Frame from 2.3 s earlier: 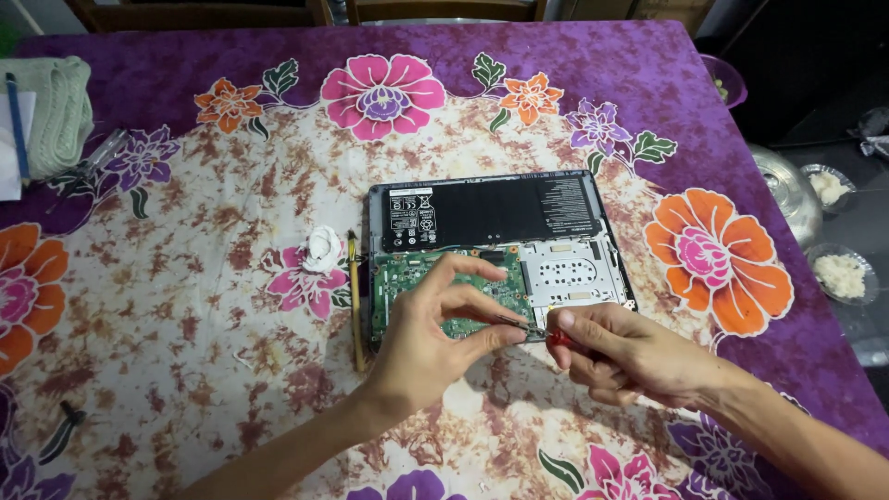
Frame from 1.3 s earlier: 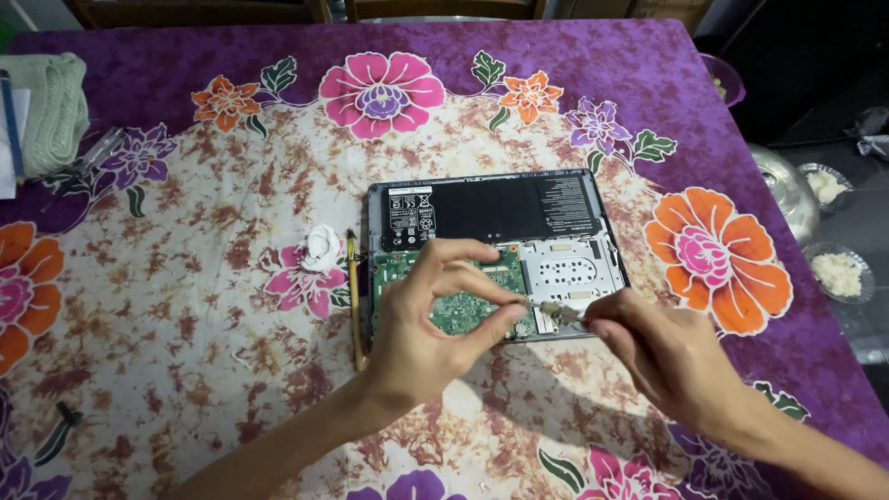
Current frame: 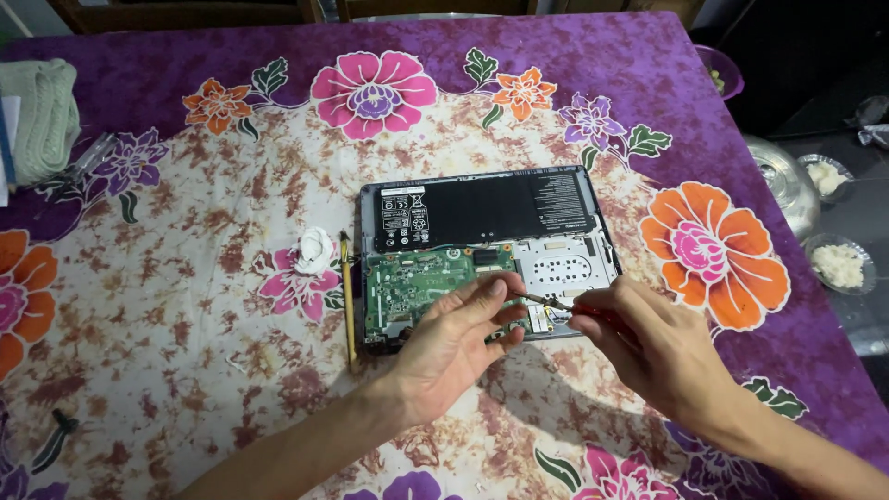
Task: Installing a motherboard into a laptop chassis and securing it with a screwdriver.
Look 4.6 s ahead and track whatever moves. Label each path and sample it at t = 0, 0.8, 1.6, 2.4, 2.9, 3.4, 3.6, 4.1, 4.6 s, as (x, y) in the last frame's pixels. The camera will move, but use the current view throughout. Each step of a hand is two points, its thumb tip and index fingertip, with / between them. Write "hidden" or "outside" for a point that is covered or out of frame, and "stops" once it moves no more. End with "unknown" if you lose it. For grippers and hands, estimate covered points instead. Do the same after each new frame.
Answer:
red-handled screwdriver: (576, 311) (639, 264) (607, 275) (533, 248) (385, 242) (349, 240) (362, 235) (396, 232) (385, 234)
left hand: (504, 292)/(517, 288) (562, 253)/(564, 238) (529, 258)/(543, 252) (479, 341)/(467, 294) (446, 362)/(399, 288) (430, 345)/(394, 292) (403, 332)/(394, 291) (443, 349)/(400, 292) (442, 348)/(400, 294)
right hand: (576, 327)/(582, 309) (639, 281)/(652, 268) (611, 293)/(618, 278) (540, 270)/(539, 248) (374, 249)/(366, 243) (346, 249)/(345, 248) (368, 239)/(362, 237) (392, 241)/(394, 234) (382, 242)/(384, 239)

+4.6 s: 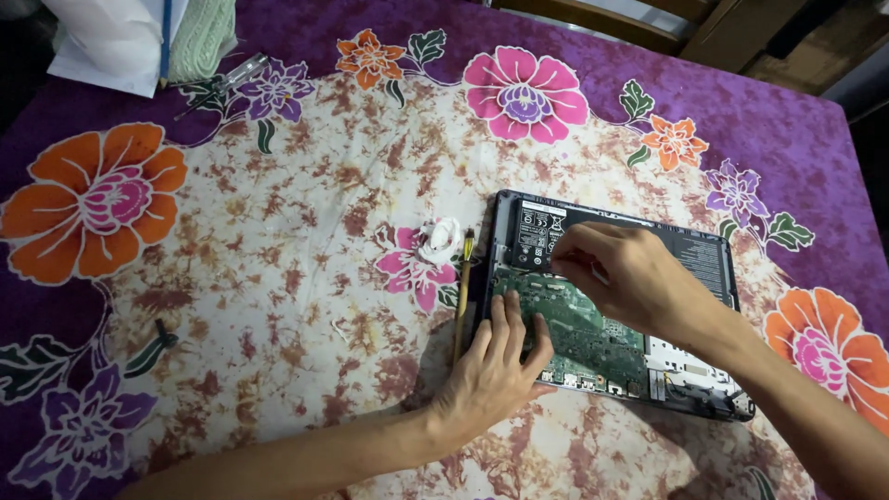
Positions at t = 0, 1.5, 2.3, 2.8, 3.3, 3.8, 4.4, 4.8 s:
red-handled screwdriver: (563, 261) (566, 253) (566, 252) (566, 252) (567, 252) (559, 258) (542, 247) (532, 259)
left hand: (559, 386)/(536, 319) (562, 390)/(536, 319) (560, 386)/(536, 318) (560, 387)/(536, 318) (502, 281)/(502, 272) (507, 283)/(506, 279) (496, 283)/(510, 281) (500, 280)/(516, 277)
right hand: (557, 268)/(559, 265) (573, 246)/(571, 250) (572, 241)/(570, 258) (573, 241)/(572, 256) (571, 245)/(569, 246) (550, 263)/(554, 257) (543, 258)/(560, 258) (544, 275)/(539, 273)

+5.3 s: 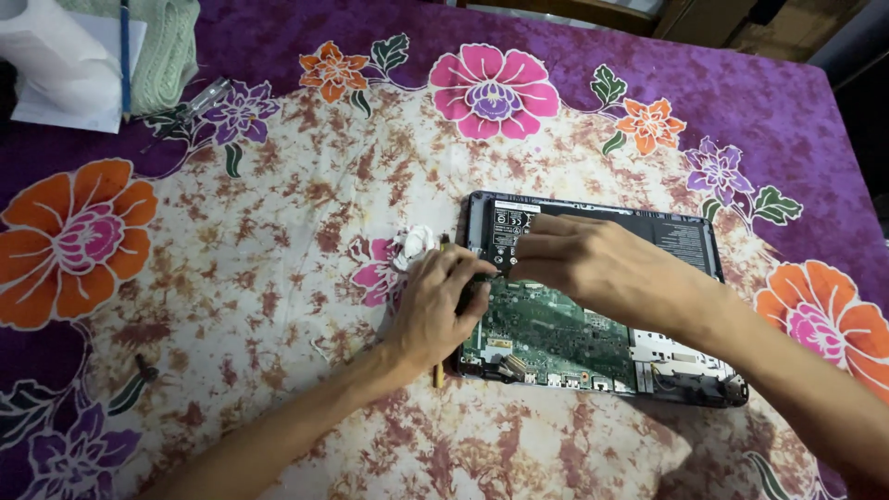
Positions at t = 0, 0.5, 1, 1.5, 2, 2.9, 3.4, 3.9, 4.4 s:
red-handled screwdriver: (513, 264) (542, 265) (539, 264) (545, 273) (573, 248) (526, 253) (514, 253) (511, 244) (505, 235)
left hand: (485, 284)/(492, 273) (495, 281)/(489, 277) (478, 273)/(476, 256) (482, 276)/(479, 261) (495, 288)/(496, 281) (492, 290)/(478, 299) (492, 290)/(481, 297) (499, 289)/(495, 288) (516, 280)/(507, 279)
right hand: (525, 278)/(528, 286) (546, 270)/(538, 265) (540, 269)/(541, 257) (545, 279)/(541, 265) (572, 253)/(578, 241) (516, 260)/(517, 256) (506, 267)/(507, 258) (493, 256)/(506, 237) (491, 249)/(505, 227)

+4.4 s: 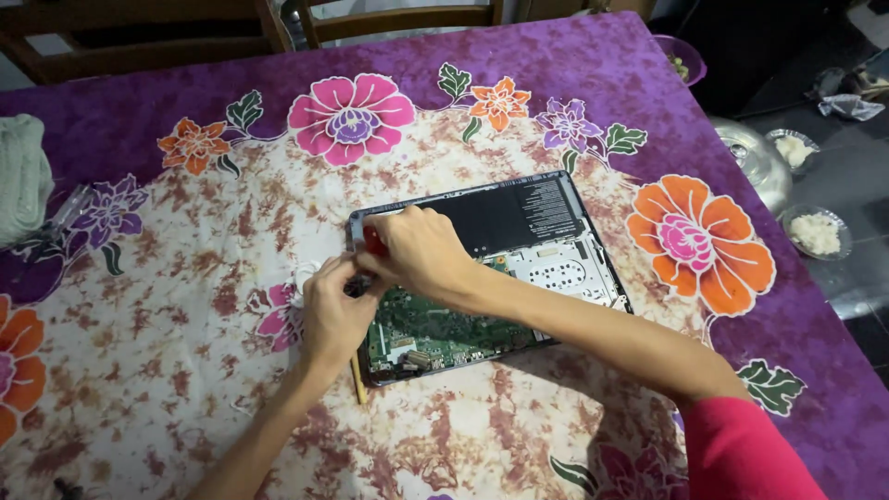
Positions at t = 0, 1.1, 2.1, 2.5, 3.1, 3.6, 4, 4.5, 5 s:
red-handled screwdriver: (374, 243) (372, 262) hidden hidden hidden (359, 256) (361, 259) (364, 263) (349, 265)
left hand: (395, 280)/(384, 282) (385, 275)/(386, 271) (383, 270)/(377, 267) (382, 269)/(349, 236) (377, 263)/(371, 258) (382, 272)/(380, 275) (379, 270)/(374, 262) (377, 273)/(376, 269) (359, 274)/(371, 266)
right hand: (362, 260)/(373, 236) (370, 260)/(369, 245) (357, 261)/(363, 240) (359, 260)/(356, 231) (350, 265)/(357, 239) (365, 268)/(371, 259) (361, 281)/(371, 265) (366, 283)/(373, 261) (436, 270)/(441, 258)

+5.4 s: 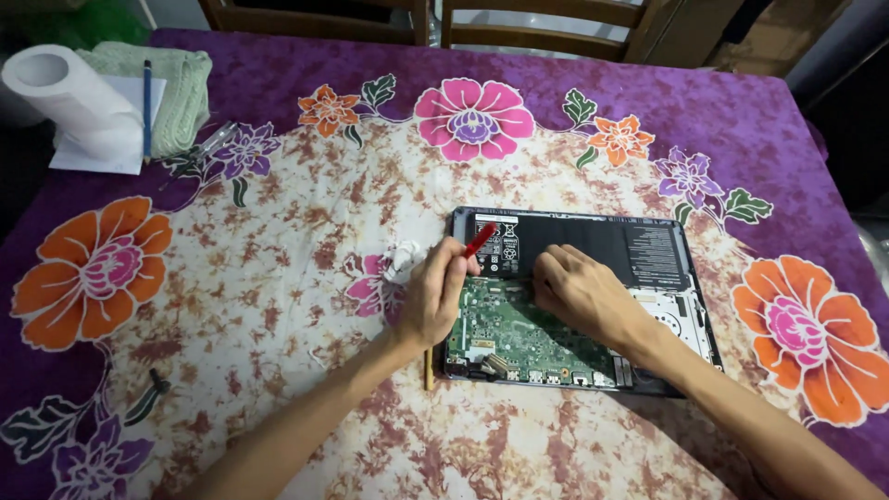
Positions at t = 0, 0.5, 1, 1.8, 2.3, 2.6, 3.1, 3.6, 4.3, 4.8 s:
red-handled screwdriver: (472, 246) (475, 248) (475, 250) (449, 232) (446, 227) (444, 228) (438, 227) (447, 229) (432, 220) (438, 201)
left hand: (461, 262)/(474, 268) (461, 264)/(472, 278) (462, 260)/(474, 272) (445, 246)/(464, 253) (441, 239)/(455, 253) (435, 240)/(451, 252) (439, 242)/(451, 253) (462, 277)/(454, 252) (467, 271)/(441, 250) (467, 241)/(447, 228)
right hand: (534, 287)/(551, 285) (549, 276)/(542, 265) (525, 277)/(526, 279) (526, 278)/(526, 283) (507, 280)/(514, 274) (493, 274)/(496, 268) (533, 259)/(536, 242) (687, 296)/(677, 260) (695, 284)/(694, 260) (698, 265)/(678, 247)

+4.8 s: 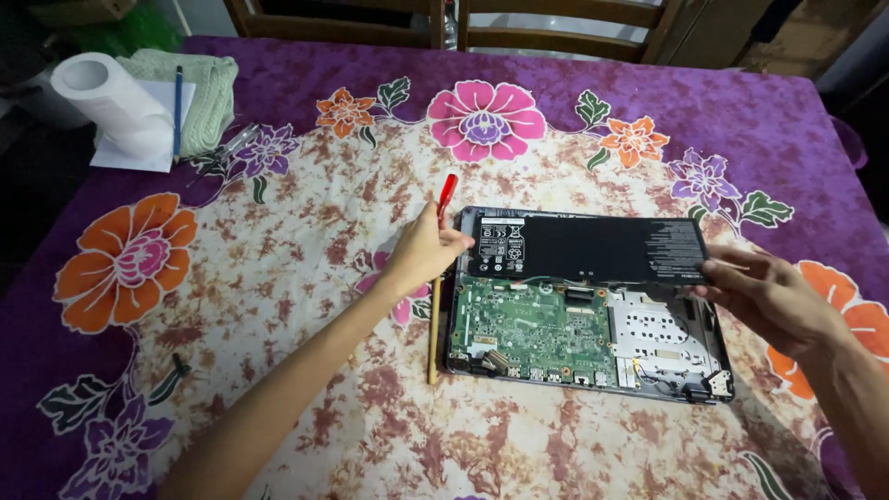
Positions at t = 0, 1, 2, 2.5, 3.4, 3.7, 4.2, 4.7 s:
red-handled screwdriver: (444, 201) (454, 205) (544, 238) (583, 280) (506, 262) (498, 263) (500, 262) (504, 257)
left hand: (472, 241)/(453, 228) (477, 258)/(460, 233) (522, 225)/(535, 277) (517, 259)/(534, 285) (476, 292)/(474, 281) stops
right hand: (706, 270)/(687, 251) (690, 287)/(694, 248) (661, 295)/(646, 246) (594, 266)/(585, 273) (503, 256)/(504, 250) (499, 261)/(499, 251) (496, 258)/(497, 249) (495, 269)/(492, 263)

